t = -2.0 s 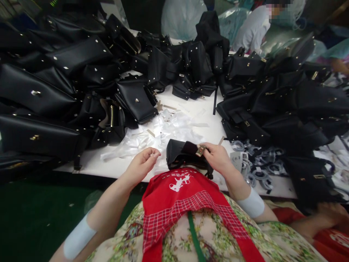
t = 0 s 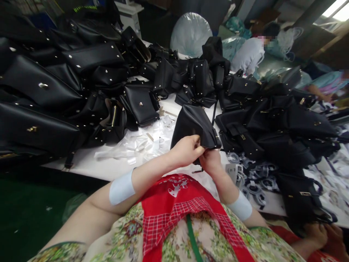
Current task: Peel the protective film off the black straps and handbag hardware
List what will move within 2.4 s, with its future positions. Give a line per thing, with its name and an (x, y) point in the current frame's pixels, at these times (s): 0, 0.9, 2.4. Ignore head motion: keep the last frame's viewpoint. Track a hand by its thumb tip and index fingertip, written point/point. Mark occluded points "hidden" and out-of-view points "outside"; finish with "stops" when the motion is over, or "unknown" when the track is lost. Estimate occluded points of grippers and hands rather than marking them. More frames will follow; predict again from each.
black handbag with gold clasp: (194, 130) (198, 148) (214, 162)
left hand: (203, 146)/(199, 149) (196, 154)/(194, 157) (179, 144)/(182, 143)
right hand: (196, 149)/(196, 155) (207, 152)/(203, 152) (226, 142)/(225, 146)

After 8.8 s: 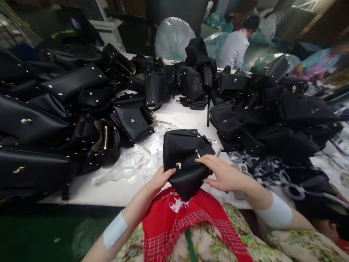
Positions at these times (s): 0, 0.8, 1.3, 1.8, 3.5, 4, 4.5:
black handbag with gold clasp: (185, 160) (187, 161) (188, 159) (193, 160) (158, 191) (163, 193) (203, 159)
left hand: (176, 170)/(177, 169) (176, 172)/(179, 166) (185, 178)/(183, 172) (176, 169)/(181, 164) unknown
right hand: (204, 176)/(196, 163) (190, 165)/(188, 157) (195, 160)/(192, 150) (199, 157)/(198, 147) (176, 228)/(187, 209) (211, 155)/(209, 176) (211, 159)/(206, 167)

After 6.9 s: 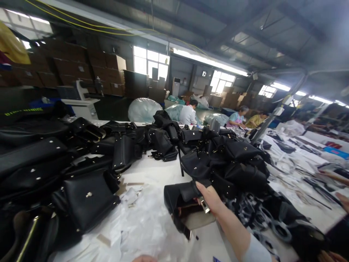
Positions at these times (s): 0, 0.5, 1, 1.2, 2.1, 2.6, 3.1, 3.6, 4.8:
black handbag with gold clasp: (188, 204) (209, 153) (195, 170) stops
black handbag with studded base: (162, 142) (162, 142) (162, 142) (162, 142) (162, 142) (159, 142) (167, 190) outside outside
right hand: (196, 182)/(194, 191) (204, 154)/(206, 156) (202, 169)/(204, 161) (200, 171)/(201, 161) (164, 157)/(167, 150) (160, 146)/(162, 148) (168, 175)/(176, 178) (159, 253)/(164, 254) outside

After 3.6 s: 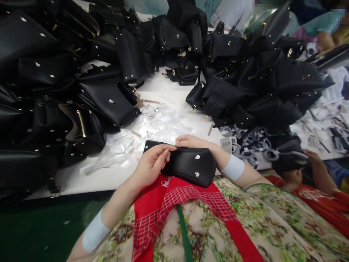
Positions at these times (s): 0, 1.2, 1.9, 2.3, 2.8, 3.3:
black handbag with studded base: (183, 163) (181, 169) (178, 173) (178, 174) (176, 172) (174, 174)
left hand: (169, 151)/(176, 152) (190, 189)/(192, 188) (134, 154)/(135, 148) (146, 160)/(146, 157) (142, 162)/(141, 161) (136, 164)/(137, 167)
right hand: (176, 147)/(180, 149) (170, 152)/(173, 155) (175, 169)/(180, 166) (181, 171)/(181, 167) (178, 170)/(181, 163) (179, 169)/(182, 163)

